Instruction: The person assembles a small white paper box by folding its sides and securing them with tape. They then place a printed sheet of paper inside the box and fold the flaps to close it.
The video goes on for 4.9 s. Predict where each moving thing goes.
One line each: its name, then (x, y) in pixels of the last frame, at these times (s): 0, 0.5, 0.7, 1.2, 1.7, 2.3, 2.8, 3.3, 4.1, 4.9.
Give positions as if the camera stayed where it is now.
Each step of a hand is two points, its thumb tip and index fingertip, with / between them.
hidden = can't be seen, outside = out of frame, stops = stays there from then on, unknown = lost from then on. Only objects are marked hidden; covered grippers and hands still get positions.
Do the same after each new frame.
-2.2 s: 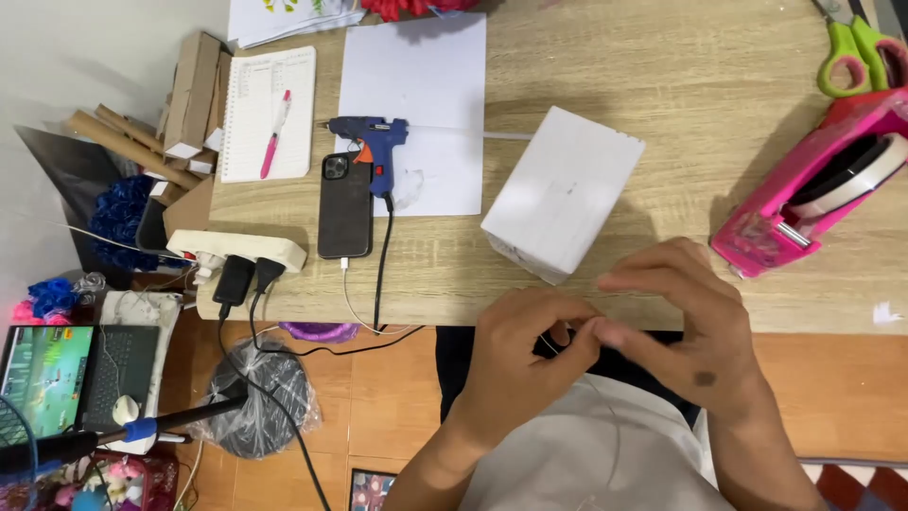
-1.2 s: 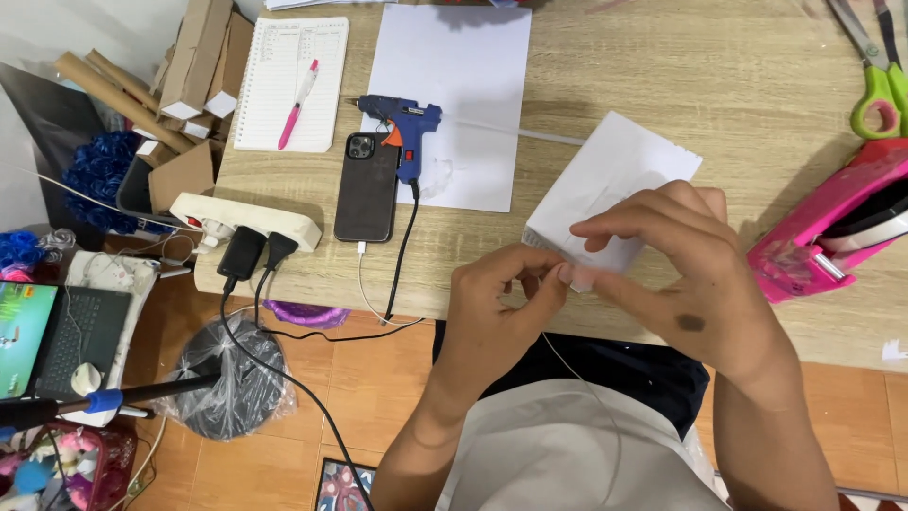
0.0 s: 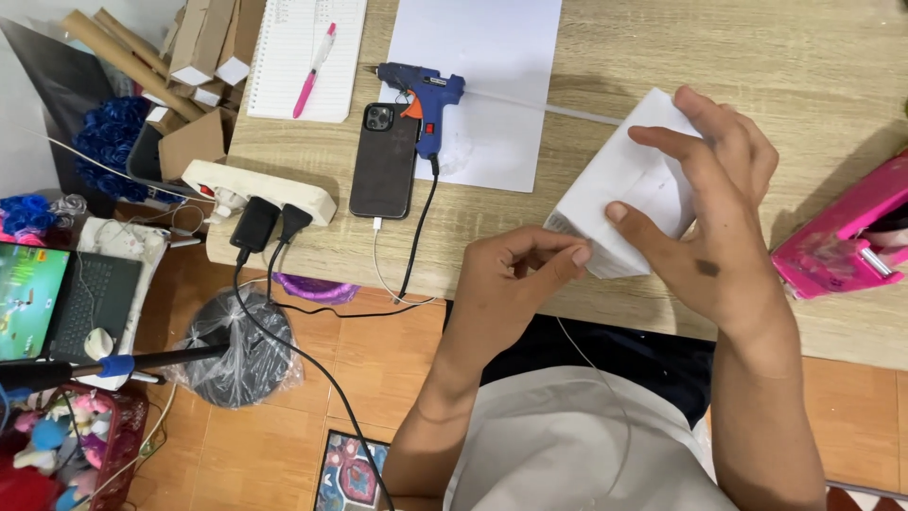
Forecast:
white paper-covered box: (629, 185) (632, 186) (630, 185) (635, 184) (636, 184) (635, 184) (632, 185) (629, 187) (665, 137) (665, 137)
pink tape dispenser: (856, 234) (856, 234) (856, 234) (856, 234) (856, 234) (856, 234) (856, 234) (856, 234) outside outside
left hand: (586, 253)/(588, 251) (585, 253)/(587, 248) (584, 256)/(584, 252) (584, 249)/(585, 258) (588, 244)/(588, 247) (595, 236)/(572, 266) (590, 244)/(574, 189) (583, 251)/(576, 188) (793, 311)/(774, 284) outside
right hand: (611, 206)/(636, 140) (611, 209)/(640, 135) (611, 209)/(645, 133) (614, 208)/(655, 130) (611, 211)/(653, 130) (610, 221)/(660, 116) (606, 224)/(640, 124) (629, 211)/(662, 134) (876, 270)/(907, 270) (868, 271)/outside

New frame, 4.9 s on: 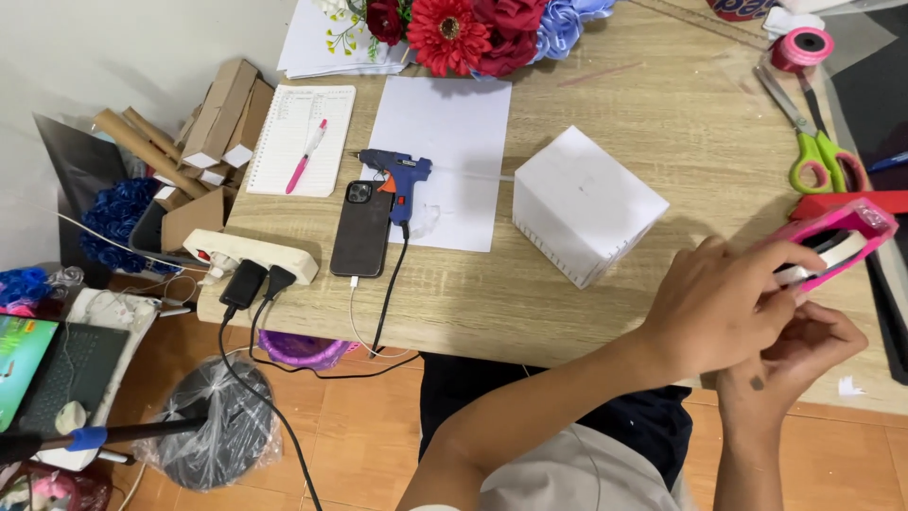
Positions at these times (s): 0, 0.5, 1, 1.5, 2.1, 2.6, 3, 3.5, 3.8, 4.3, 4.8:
pink tape dispenser: (823, 250) (799, 252) (796, 252) (782, 253) (778, 237) stops
piece of clear tape: hidden hidden hidden (739, 302) (719, 323) (640, 313) (629, 299) (625, 242) stops
left hand: (792, 289)/(815, 268) (733, 304)/(726, 282) (744, 321)/(737, 325) (729, 310)/(711, 318) (702, 331)/(674, 337) (627, 325)/(628, 321) (618, 311)/(624, 308) (611, 253)/(584, 215) (613, 248)/(584, 213) (613, 247)/(585, 213) (616, 248)/(593, 214)
right hand: (758, 305)/(805, 314) (753, 300)/(761, 288) (752, 315)/(765, 295) (752, 319)/(751, 290) (757, 330)/(753, 278) (658, 306)/(655, 299) (640, 299)/(646, 275) (641, 227)/(666, 213) (644, 225)/(659, 223) (640, 224)/(654, 220) (640, 227)/(653, 215)

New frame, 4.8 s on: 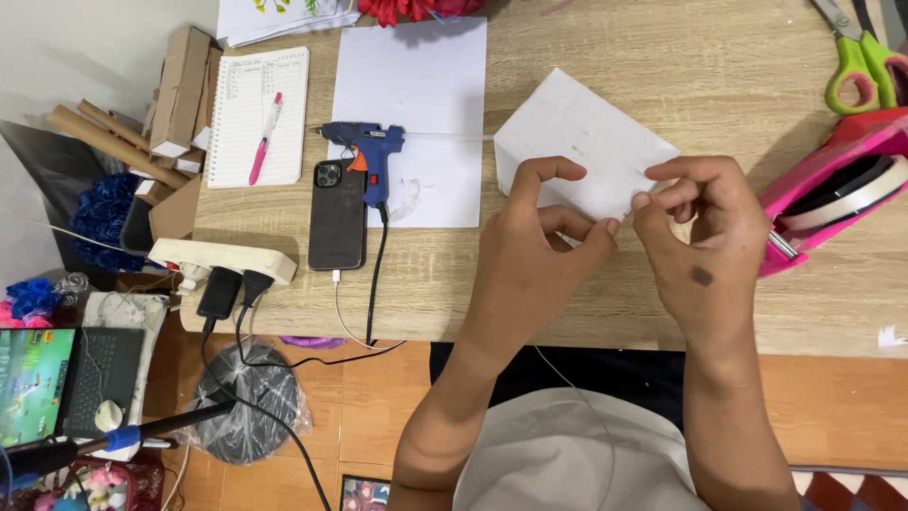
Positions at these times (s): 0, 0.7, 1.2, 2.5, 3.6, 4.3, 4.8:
white paper-covered box: (582, 148) (574, 147) (570, 148) (577, 146) (575, 147) (560, 242) (598, 255)
left hand: (614, 227)/(584, 186) (610, 224)/(583, 190) (616, 221)/(587, 191) (607, 234)/(570, 218) (614, 284)/(594, 269) (553, 289)/(467, 174) (568, 275)/(522, 187)
right hand: (643, 192)/(658, 176) (639, 185)/(658, 166) (613, 208)/(629, 161) (605, 217)/(631, 167) (558, 226)/(653, 151) (591, 332)/(632, 290) (649, 277)/(678, 181)

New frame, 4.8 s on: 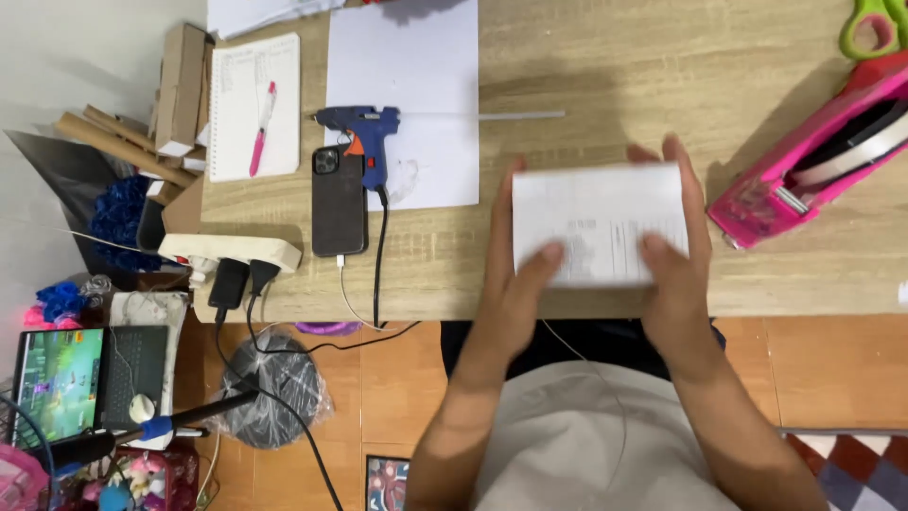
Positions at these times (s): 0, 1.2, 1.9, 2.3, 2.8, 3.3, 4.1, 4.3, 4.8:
white paper-covered box: (599, 227) (581, 131) (616, 184) (618, 176) (604, 174) (619, 269) (616, 300) (600, 280) (632, 207)
left hand: (563, 246)/(516, 161) (540, 121)/(526, 71) (541, 203)/(517, 154) (545, 218)/(526, 124) (551, 181)/(527, 146) (562, 342)/(516, 245) (568, 351)/(522, 267) (559, 295)/(520, 233) (572, 236)/(539, 158)
right hand: (647, 243)/(676, 143) (625, 79)/(658, 53) (678, 194)/(695, 120) (674, 215)/(697, 104) (657, 187)/(671, 122) (688, 375)/(737, 285) (724, 335)/(682, 264) (655, 298)/(664, 299) (672, 259)/(738, 130)

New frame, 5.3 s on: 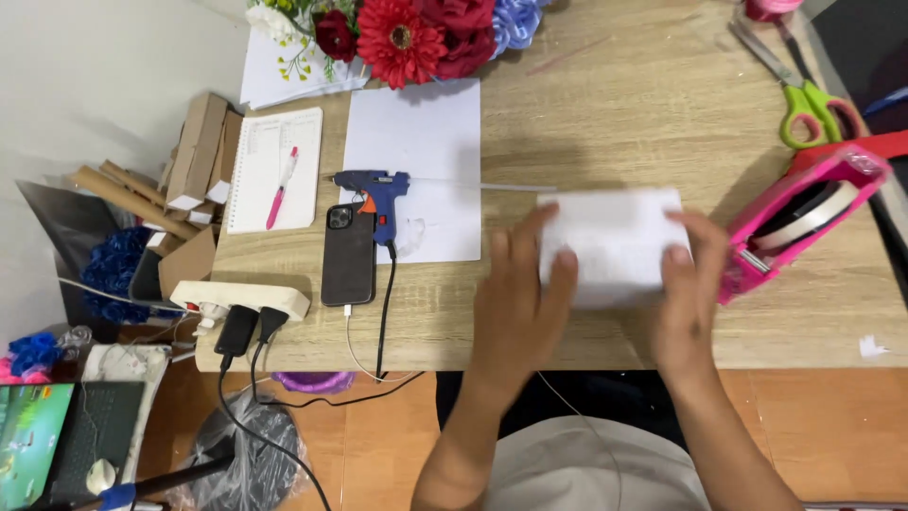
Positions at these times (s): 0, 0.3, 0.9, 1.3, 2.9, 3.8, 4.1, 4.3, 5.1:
white paper-covered box: (613, 247) (609, 211) (595, 204) (619, 300) (628, 294) (529, 275) (585, 300) (628, 294) (603, 220)
left hand: (568, 250)/(556, 205) (567, 226)/(534, 164) (565, 203)/(535, 174) (596, 381)/(548, 306) (603, 400)/(543, 308) (521, 283)/(489, 240) (537, 329)/(517, 262) (569, 320)/(551, 262) (551, 242)/(537, 201)
right hand: (681, 251)/(677, 215) (672, 224)/(686, 154) (627, 200)/(667, 147) (639, 356)/(663, 303) (680, 392)/(728, 270) unknown

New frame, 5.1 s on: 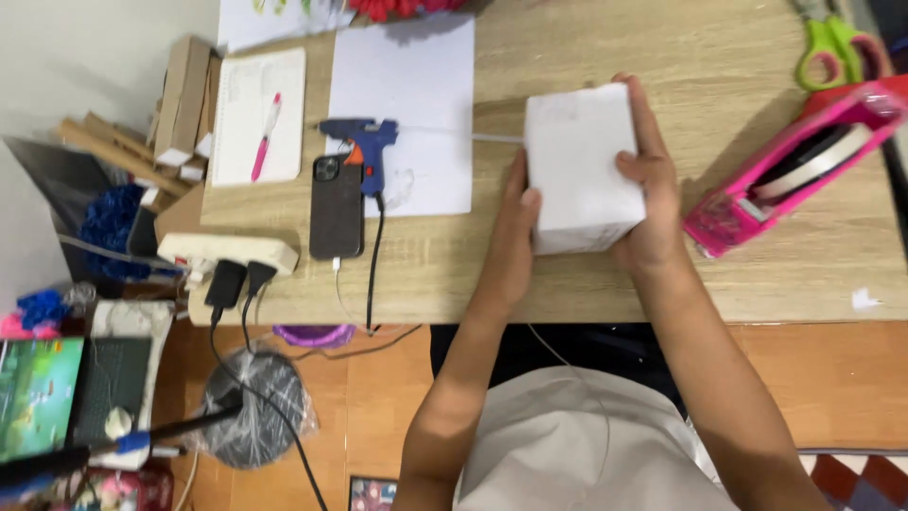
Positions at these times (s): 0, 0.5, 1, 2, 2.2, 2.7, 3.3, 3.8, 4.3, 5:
white paper-covered box: (582, 168) (573, 199) (578, 200) (579, 205) (580, 218) (581, 218) (583, 216) (593, 169) (616, 173) (616, 173)
left hand: (529, 191)/(519, 150) (543, 227)/(495, 163) (540, 227)/(497, 160) (543, 241)/(502, 159) (547, 264)/(500, 163) (545, 273)/(495, 190) (539, 260)/(506, 188) (376, 83)/(376, 93) (339, 50)/(325, 61) (318, 26)/(330, 18)
right hand: (618, 171)/(634, 80) (668, 206)/(636, 159) (639, 224)/(641, 156) (643, 241)/(654, 161) (640, 259)/(666, 168) (640, 268)/(667, 167) (635, 262)/(669, 164) (635, 235)/(657, 175) (531, 314)/(528, 276) (455, 260)/(450, 232)

